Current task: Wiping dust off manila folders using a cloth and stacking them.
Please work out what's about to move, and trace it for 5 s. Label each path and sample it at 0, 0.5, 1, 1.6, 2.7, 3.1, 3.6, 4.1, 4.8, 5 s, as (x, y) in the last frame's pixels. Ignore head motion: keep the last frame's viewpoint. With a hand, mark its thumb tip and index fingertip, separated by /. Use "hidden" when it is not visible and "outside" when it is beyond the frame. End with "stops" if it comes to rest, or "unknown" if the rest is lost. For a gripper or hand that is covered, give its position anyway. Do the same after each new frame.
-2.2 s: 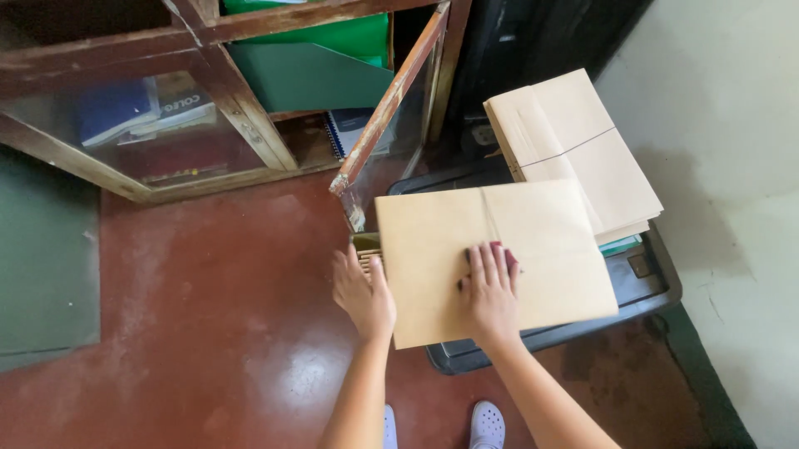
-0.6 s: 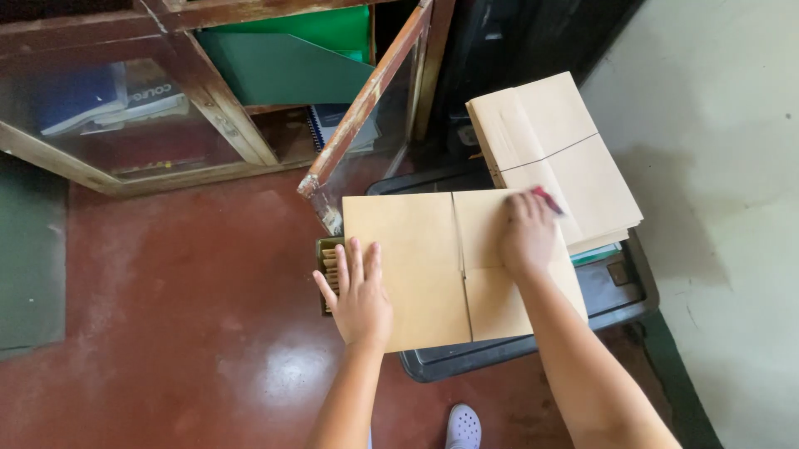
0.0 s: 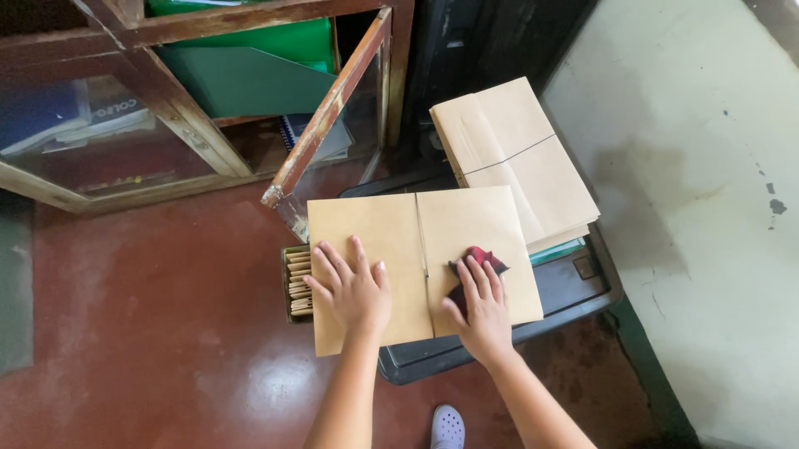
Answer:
red and black cloth: (477, 268) (452, 239) (492, 244) (525, 261) (491, 237) (405, 267) (403, 224) (372, 222) (371, 240) (366, 283)
manila folder with elastic cord: (423, 267) (426, 231) (485, 130) (397, 240) (407, 260) (407, 263) (407, 271) stops
left hand: (381, 264)/(352, 240) (373, 233)/(344, 203) (450, 279)/(464, 209) (366, 314)/(401, 277) (390, 302)/(380, 267) (384, 311)/(368, 258) (391, 312)/(363, 257) (377, 306)/(339, 258) (336, 288)/(328, 259) (341, 279)/(335, 258)
right hand: (442, 302)/(458, 262) (432, 269)/(421, 231) (490, 223)/(494, 215) (520, 258)/(531, 244) (466, 257)/(471, 228) (394, 308)/(379, 280) (379, 256)/(376, 223) (364, 255)/(352, 226) (357, 271)/(347, 244) (356, 327)/(348, 293)

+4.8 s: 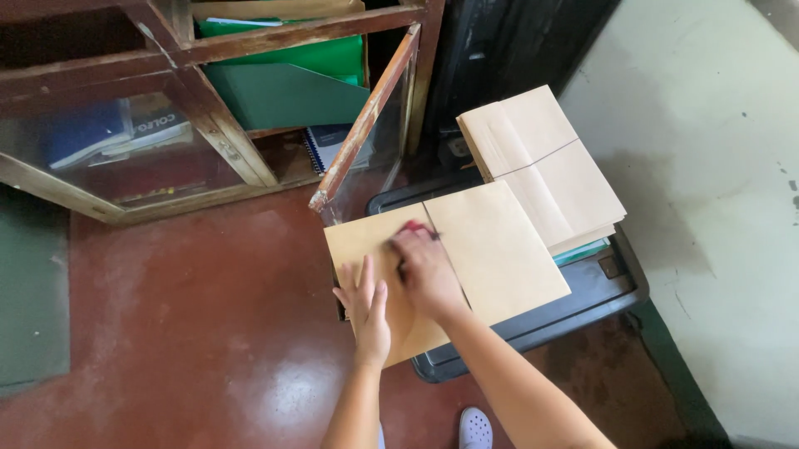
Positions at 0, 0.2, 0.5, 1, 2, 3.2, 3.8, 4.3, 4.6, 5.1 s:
red and black cloth: (415, 237) (409, 279) (479, 277) (507, 273) (563, 233) (568, 154) (594, 141) (577, 149) (572, 152) (589, 156)
manila folder with elastic cord: (446, 267) (444, 267) (443, 267) (437, 266) (458, 228) (493, 176) (522, 171) (512, 178) (507, 179) (535, 169)
left hand: (382, 284)/(370, 258) (383, 276)/(373, 257) (395, 274)/(385, 258) (418, 294)/(388, 263) (502, 248)/(502, 249) (512, 209)/(456, 169) (551, 184)/(510, 161) (531, 183)/(498, 168) (525, 185)/(492, 170) (565, 176)/(544, 138)
right hand: (401, 268)/(391, 241) (399, 324)/(392, 289) (467, 300)/(463, 271) (484, 305)/(487, 269) (560, 233)/(567, 229) (547, 179)/(566, 140) (579, 165)/(588, 132) (565, 170)/(572, 140) (563, 172)/(568, 143) (585, 174)/(593, 145)

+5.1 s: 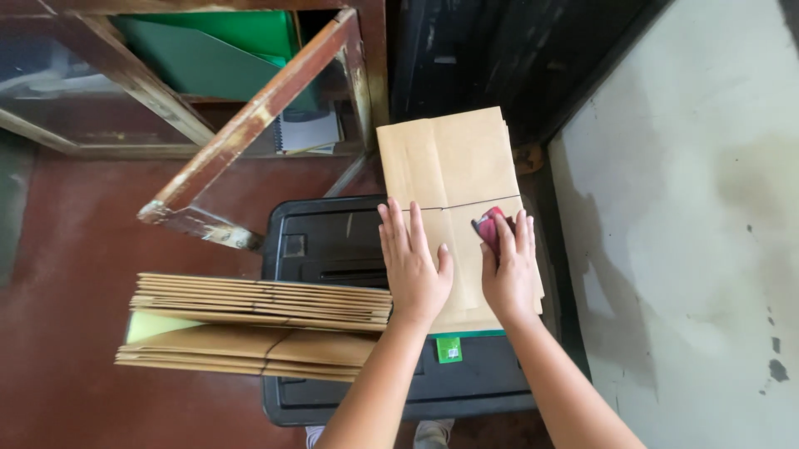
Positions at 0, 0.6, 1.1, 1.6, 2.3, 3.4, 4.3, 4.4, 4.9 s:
red and black cloth: (492, 227) (399, 294) (303, 337) (274, 374) (236, 374) (331, 369) (265, 313) (309, 303) (148, 297)
manila folder with elastic cord: hidden hidden hidden (250, 377) (179, 397) (282, 292) (261, 321) (262, 321) (237, 324)
left hand: (442, 249)/(413, 202) (333, 314)/(317, 266) (248, 361)/(226, 317) (253, 364)/(255, 354) (166, 394)/(140, 381) (237, 310)/(215, 280) (217, 335)/(210, 300) (215, 338)/(209, 305) (160, 329)/(136, 292)
right hand: (484, 246)/(498, 215) (388, 320)/(400, 278) (304, 366)/(303, 323) (279, 398)/(275, 357) (245, 382)/(229, 369) (328, 358)/(337, 360) (255, 337)/(268, 300) (295, 314)/(316, 285) (132, 338)/(122, 301)

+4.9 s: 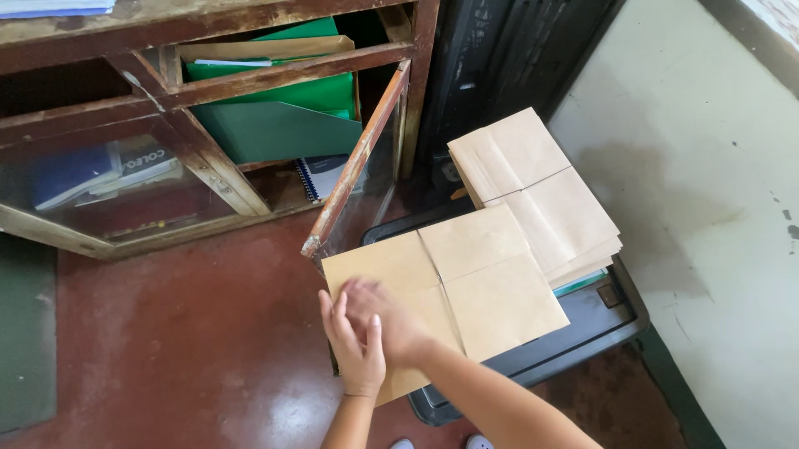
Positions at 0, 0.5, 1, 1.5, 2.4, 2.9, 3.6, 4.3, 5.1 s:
red and black cloth: (358, 293) (379, 295) (384, 341) (399, 329) (422, 310) (438, 327) (482, 287) (471, 275) (486, 237)
manila folder with elastic cord: (443, 294) (448, 298) (452, 305) (454, 303) (446, 309) (451, 310) (454, 299) (455, 302) (456, 307)
left hand: (374, 319)/(343, 293) (383, 317)/(363, 290) (365, 313)/(371, 291) (391, 328)/(377, 304) (369, 332)/(365, 311) (382, 327)/(376, 314) (406, 310)/(392, 280) (421, 315)/(407, 272) (424, 320)/(410, 276)
right hand: (354, 334)/(337, 303) (364, 338)/(364, 296) (373, 386)/(368, 348) (396, 382)/(380, 341) (418, 345)/(416, 304) (432, 358)/(430, 321) (480, 318)/(472, 280) (464, 309)/(453, 277) (464, 254)/(469, 228)

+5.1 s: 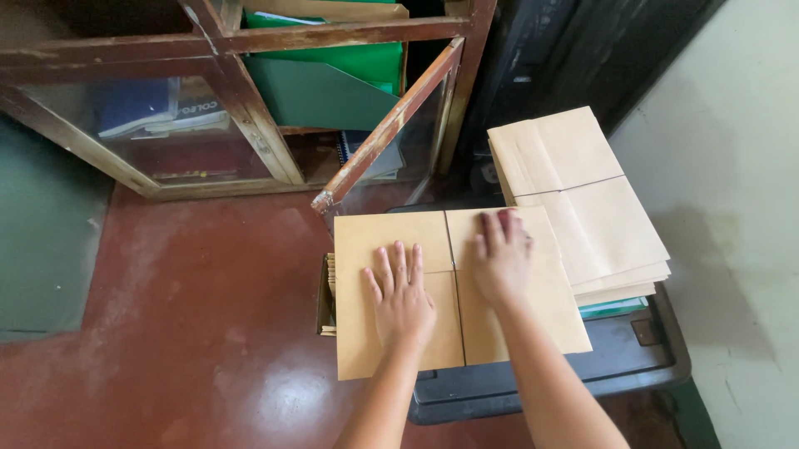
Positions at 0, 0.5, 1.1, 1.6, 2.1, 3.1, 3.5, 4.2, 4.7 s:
red and black cloth: (502, 223) (518, 219) (417, 229) (425, 216) (515, 244) (505, 307) (562, 321) (495, 301) (475, 333)
manila folder with elastic cord: (456, 287) (454, 288) (454, 289) (450, 290) (449, 291) (457, 285) (457, 275) (478, 232) (455, 290)
left hand: (421, 294)/(415, 248) (421, 294)/(407, 247) (387, 281)/(352, 253) (368, 287)/(347, 257) (401, 290)/(403, 265) (471, 369)/(469, 307) (502, 329)/(501, 304) (445, 301)/(450, 301) (439, 353)/(453, 377)
right hand: (476, 236)/(486, 211) (495, 224)/(501, 208) (402, 257)/(397, 224) (398, 242)/(406, 210) (500, 259)/(497, 232) (490, 328)/(492, 300) (546, 335)/(561, 314) (468, 347)/(484, 292) (494, 366)/(465, 333)

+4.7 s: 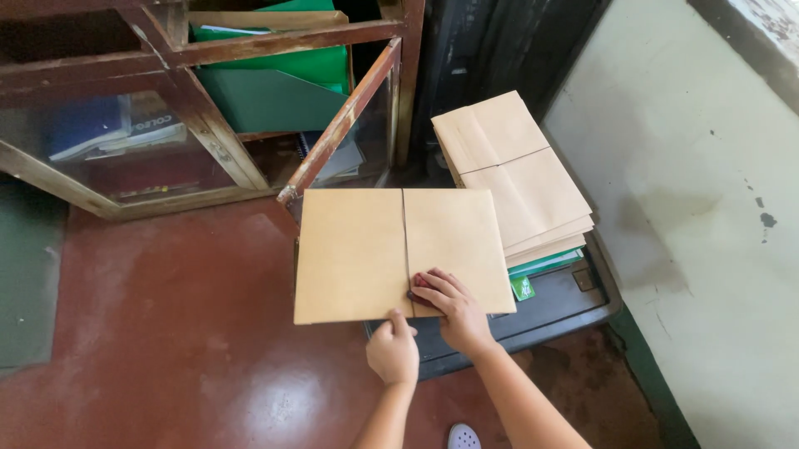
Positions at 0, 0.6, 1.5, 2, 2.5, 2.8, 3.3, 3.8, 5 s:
red and black cloth: (424, 288) (486, 253) (468, 191) (360, 220) (358, 265) (360, 283) (389, 193) (413, 254) (464, 238)
left hand: (395, 311)/(412, 333) (385, 261)/(371, 238) (384, 264)/(372, 237) (350, 281)/(320, 242) (313, 266)/(303, 252) (335, 275)/(314, 250) (336, 269)/(301, 250) (350, 266)/(349, 252) (375, 282)/(373, 248)
right hand: (444, 315)/(415, 288) (470, 264)/(487, 244) (458, 199)/(461, 183) (363, 242)/(349, 215) (353, 292)/(345, 260) (359, 311)/(348, 276) (376, 216)/(381, 187) (401, 280)/(405, 246) (451, 254)/(455, 227)

